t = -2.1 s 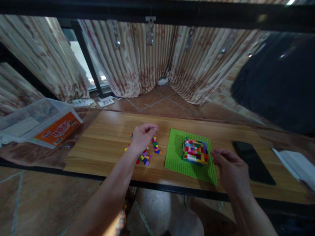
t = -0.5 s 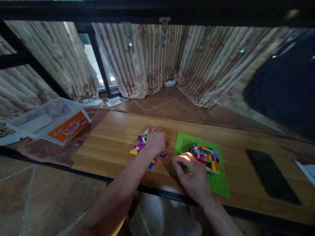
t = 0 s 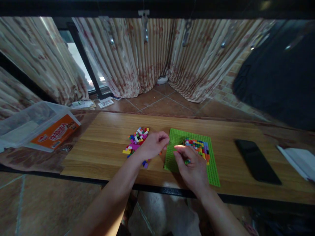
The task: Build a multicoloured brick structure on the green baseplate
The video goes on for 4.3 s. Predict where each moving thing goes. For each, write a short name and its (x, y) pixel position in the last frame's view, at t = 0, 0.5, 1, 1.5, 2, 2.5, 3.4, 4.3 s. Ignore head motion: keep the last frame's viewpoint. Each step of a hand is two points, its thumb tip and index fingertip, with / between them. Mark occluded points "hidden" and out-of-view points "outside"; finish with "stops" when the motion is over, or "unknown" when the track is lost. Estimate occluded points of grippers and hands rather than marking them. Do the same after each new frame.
small red brick: hidden (176, 148) (193, 153) (208, 159) (208, 157) (207, 156) hidden hidden
left hand: (168, 139)/(169, 143) (182, 149)/(178, 153) (189, 150)/(187, 154) (183, 150)/(183, 152) (181, 150)/(182, 152) (165, 130)/(165, 132) (157, 128)/(158, 130) (160, 129)/(160, 131)
right hand: (177, 153)/(174, 151) (178, 152)/(175, 150) (198, 155)/(195, 153) (212, 163)/(210, 161) (209, 160)/(211, 161) (209, 158)/(210, 158) (145, 168)/(146, 164) (197, 162)/(195, 158)

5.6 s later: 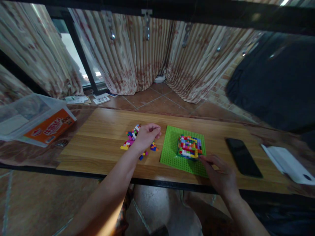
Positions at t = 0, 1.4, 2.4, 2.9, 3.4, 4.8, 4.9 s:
green baseplate with multicoloured brick structure: (184, 149) (174, 147) stops
yellow brick: hidden hidden (176, 144) (198, 141) (186, 144) (183, 143) (183, 143)
left hand: (162, 129)/(162, 130) (145, 138)/(148, 137) (175, 144)/(175, 151) (173, 135)/(171, 140) (174, 139)/(174, 143) stops
right hand: (202, 159)/(200, 160) (181, 142)/(182, 134) (179, 150)/(174, 146) (202, 143)/(198, 142) (188, 147)/(184, 146) (182, 141)/(185, 134) (181, 142)/(185, 134)

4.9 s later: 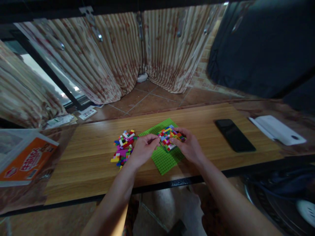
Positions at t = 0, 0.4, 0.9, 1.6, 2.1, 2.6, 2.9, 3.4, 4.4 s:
long red brick: hidden hidden hidden (133, 140) (158, 142) (165, 142) (171, 145) (175, 145) (177, 143)
left hand: (160, 139)/(161, 142) (131, 133)/(133, 136) (125, 148)/(128, 143) (134, 143)/(136, 144) (161, 141)/(160, 143) (165, 140)/(169, 138) (169, 145)/(169, 142) (173, 147)/(174, 148) (173, 148)/(173, 151)
right hand: (170, 139)/(172, 130) (169, 139)/(172, 131) (172, 138)/(173, 132) (184, 127)/(184, 128) (163, 146)/(162, 144) (176, 135)/(176, 138) (186, 128)/(186, 132) (186, 129)/(187, 132) (181, 134)/(181, 134)

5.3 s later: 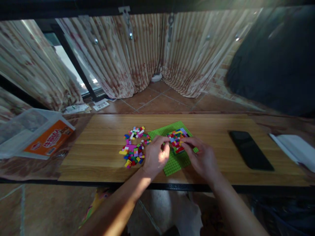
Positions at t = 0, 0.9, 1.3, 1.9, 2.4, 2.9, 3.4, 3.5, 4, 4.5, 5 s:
long red brick: (180, 149) (179, 149) (180, 149) (180, 149) (180, 149) (180, 149) (180, 149) (180, 150) (186, 151) stops
left hand: (166, 144)/(170, 142) (174, 152)/(179, 150) (175, 153)/(180, 150) (175, 153)/(180, 150) (175, 153)/(180, 149) (175, 153)/(180, 149) (175, 154)/(180, 150) (175, 154)/(179, 150) (148, 135)/(151, 132) (144, 131)/(146, 130) (162, 135)/(165, 134)
right hand: (183, 144)/(179, 143) (180, 144)/(178, 146) (186, 144)/(184, 145) (185, 149)/(181, 149) (186, 147)/(181, 147) (185, 147)/(178, 147) (186, 149)/(178, 148) (187, 149)/(178, 148) (186, 148)/(179, 148) (193, 147)/(188, 148) (203, 140)/(198, 139)

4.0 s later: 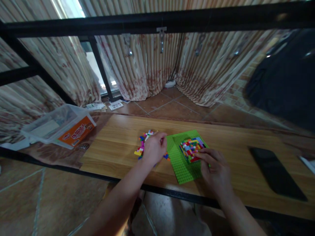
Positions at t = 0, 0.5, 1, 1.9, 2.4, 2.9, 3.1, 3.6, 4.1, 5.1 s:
small yellow brick: hidden hidden hidden hidden (196, 152) (204, 150) (203, 152) (201, 157) (198, 162) (196, 163)
left hand: (164, 139)/(166, 136) (158, 135)/(160, 133) (178, 141)/(181, 140) (196, 159)/(197, 143) (198, 156)/(197, 146) (196, 155)/(195, 153) (189, 155)/(191, 152) (189, 162)/(193, 160) (195, 167)/(199, 163) (197, 168)/(200, 163)
right hand: (202, 158)/(194, 156) (210, 158)/(203, 158) (221, 152)/(216, 150) (196, 156)/(191, 153) (199, 155)/(195, 154) (207, 153)/(203, 153) (216, 152)/(211, 150) (205, 159)/(201, 157) (202, 157)/(200, 157) (204, 155)/(201, 157)

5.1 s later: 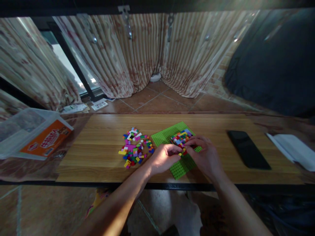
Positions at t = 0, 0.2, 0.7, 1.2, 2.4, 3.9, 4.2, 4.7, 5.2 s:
left hand: (181, 158)/(184, 154) (181, 158)/(185, 153) (181, 158)/(185, 153) (181, 158)/(185, 153) (182, 160)/(187, 153) (178, 157)/(183, 153) (178, 156)/(182, 152) (178, 149)/(179, 143) (181, 149)/(181, 141)
right hand: (187, 145)/(185, 147) (187, 145)/(185, 147) (185, 146)/(185, 149) (186, 146)/(186, 148) (185, 146)/(185, 147) (187, 145)/(186, 145) (186, 145)/(186, 146) (186, 146)/(185, 148) (180, 146)/(178, 146)

